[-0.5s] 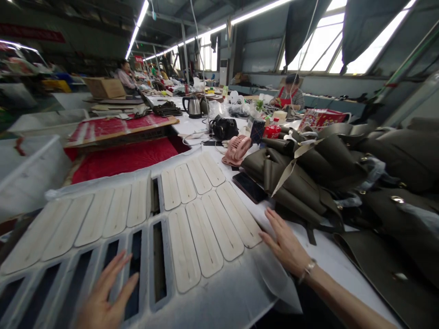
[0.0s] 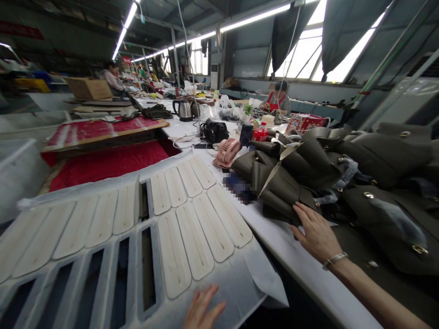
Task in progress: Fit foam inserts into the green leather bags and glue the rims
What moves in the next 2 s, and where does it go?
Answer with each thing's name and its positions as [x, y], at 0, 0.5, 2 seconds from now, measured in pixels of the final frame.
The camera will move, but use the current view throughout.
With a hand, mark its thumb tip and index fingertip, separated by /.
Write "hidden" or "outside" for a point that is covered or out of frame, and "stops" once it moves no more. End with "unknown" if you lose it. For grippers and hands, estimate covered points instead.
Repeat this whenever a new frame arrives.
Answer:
olive green leather bag shell: [377, 271] [377, 271] [423, 299]
right hand: [292, 222]/[294, 206] [306, 222]/[303, 202] [384, 297]/[385, 276]

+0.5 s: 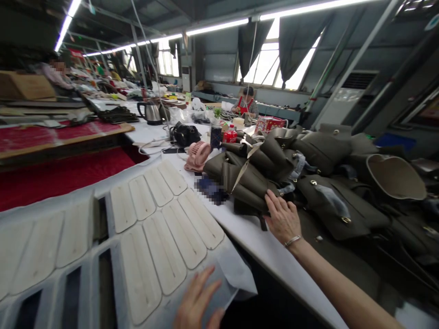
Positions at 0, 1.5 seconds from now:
olive green leather bag shell: [333, 249] [349, 258]
left hand: [223, 299]/[226, 273] [273, 205]/[264, 201]
right hand: [268, 213]/[265, 195] [327, 264]/[327, 247]

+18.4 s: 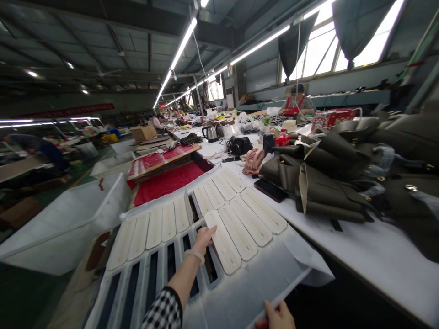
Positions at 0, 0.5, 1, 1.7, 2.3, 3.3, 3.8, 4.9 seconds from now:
white oblong foam insert: [222, 240] [215, 237] [172, 186] hidden hidden hidden outside outside
left hand: [215, 226]/[216, 228] [216, 235]/[217, 235] [180, 208]/[174, 208] unknown

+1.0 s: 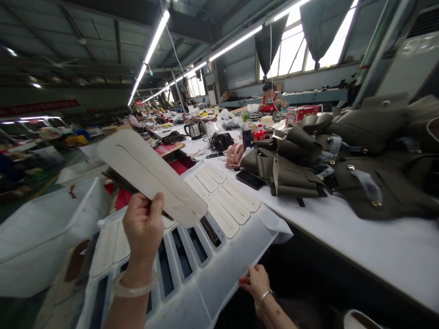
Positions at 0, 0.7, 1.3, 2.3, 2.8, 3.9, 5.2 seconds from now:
white oblong foam insert: [152, 177] outside outside outside outside outside outside
white slotted bag form: [362, 321] [362, 321] [362, 321] hidden hidden outside hidden
left hand: [162, 196]/[156, 197] outside/[396, 278] outside [345, 306]/[353, 314] [350, 308]/[367, 316] [343, 305]/[370, 317] [348, 305]/[365, 312]
right hand: [246, 258]/[247, 264] outside unknown

